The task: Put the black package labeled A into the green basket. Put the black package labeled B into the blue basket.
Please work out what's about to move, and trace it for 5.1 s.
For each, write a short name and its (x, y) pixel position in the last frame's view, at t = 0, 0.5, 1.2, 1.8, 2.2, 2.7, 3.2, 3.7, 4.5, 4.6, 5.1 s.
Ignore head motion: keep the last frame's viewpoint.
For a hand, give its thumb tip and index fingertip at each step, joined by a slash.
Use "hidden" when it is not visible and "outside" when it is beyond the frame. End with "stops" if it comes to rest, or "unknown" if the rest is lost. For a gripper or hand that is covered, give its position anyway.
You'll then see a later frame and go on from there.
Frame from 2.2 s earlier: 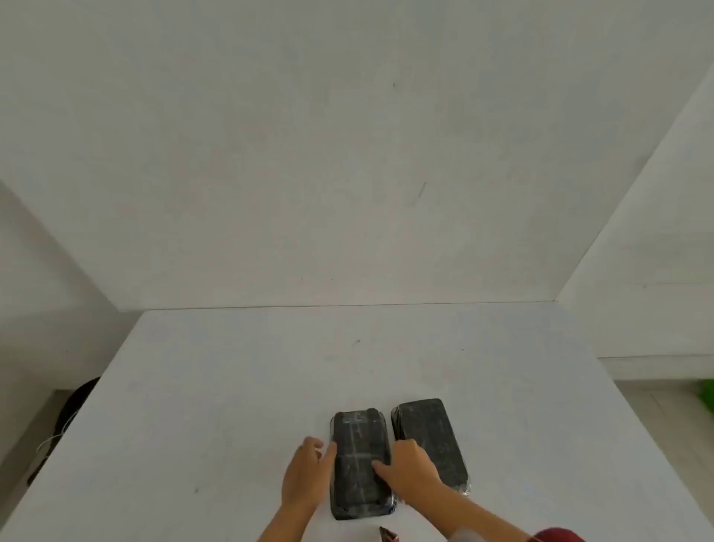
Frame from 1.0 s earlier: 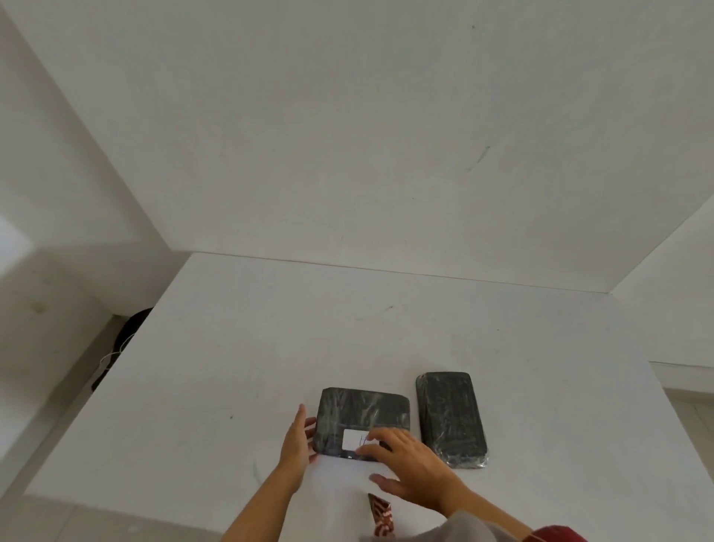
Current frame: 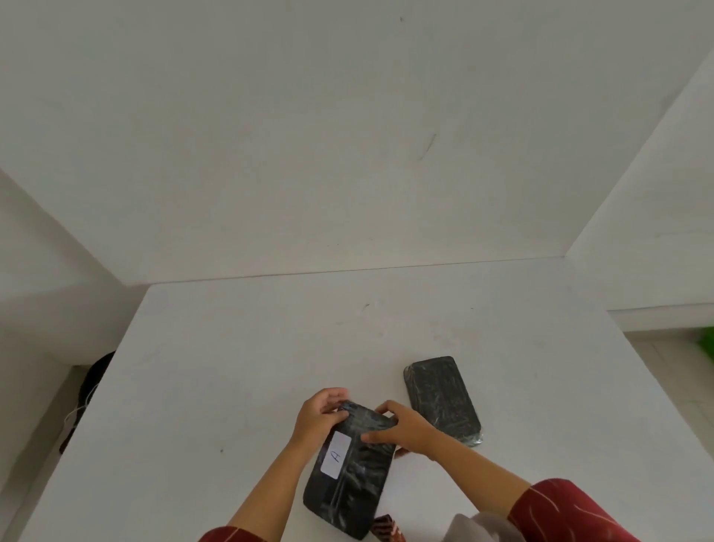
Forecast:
black package labeled A: (351, 469) (475, 370) outside outside outside outside outside outside hidden hidden hidden
left hand: (346, 413)/(348, 396) (421, 314)/(428, 316) outside outside outside outside outside outside outside outside outside
right hand: (361, 437)/(372, 416) (517, 368)/(521, 361) outside outside outside outside outside outside outside outside outside

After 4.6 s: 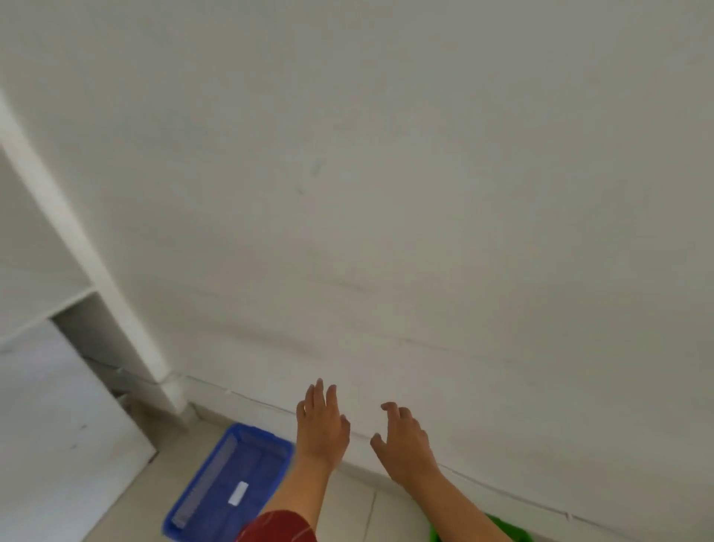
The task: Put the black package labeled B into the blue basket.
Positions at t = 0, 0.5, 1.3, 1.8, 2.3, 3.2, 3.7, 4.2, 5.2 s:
left hand: (341, 410)/(329, 381) outside outside outside outside outside outside outside outside
right hand: (376, 432)/(383, 404) outside outside outside outside outside outside outside outside

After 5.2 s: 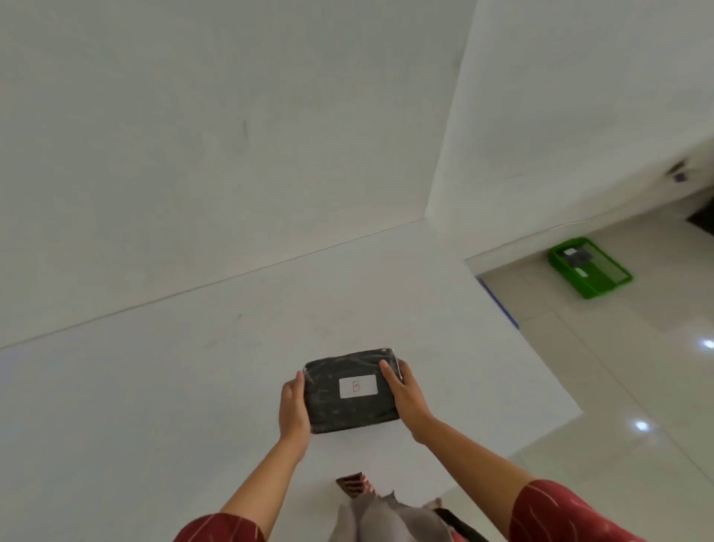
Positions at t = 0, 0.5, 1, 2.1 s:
black package labeled B: (353, 390) (571, 355) (662, 329) (533, 285)
left hand: (301, 372)/(309, 382) (503, 330)/(504, 332) (597, 328)/(600, 330) (494, 299)/(502, 297)
right hand: (384, 361)/(383, 361) (618, 347)/(608, 348) (705, 316)/(692, 321) (545, 269)/(544, 274)

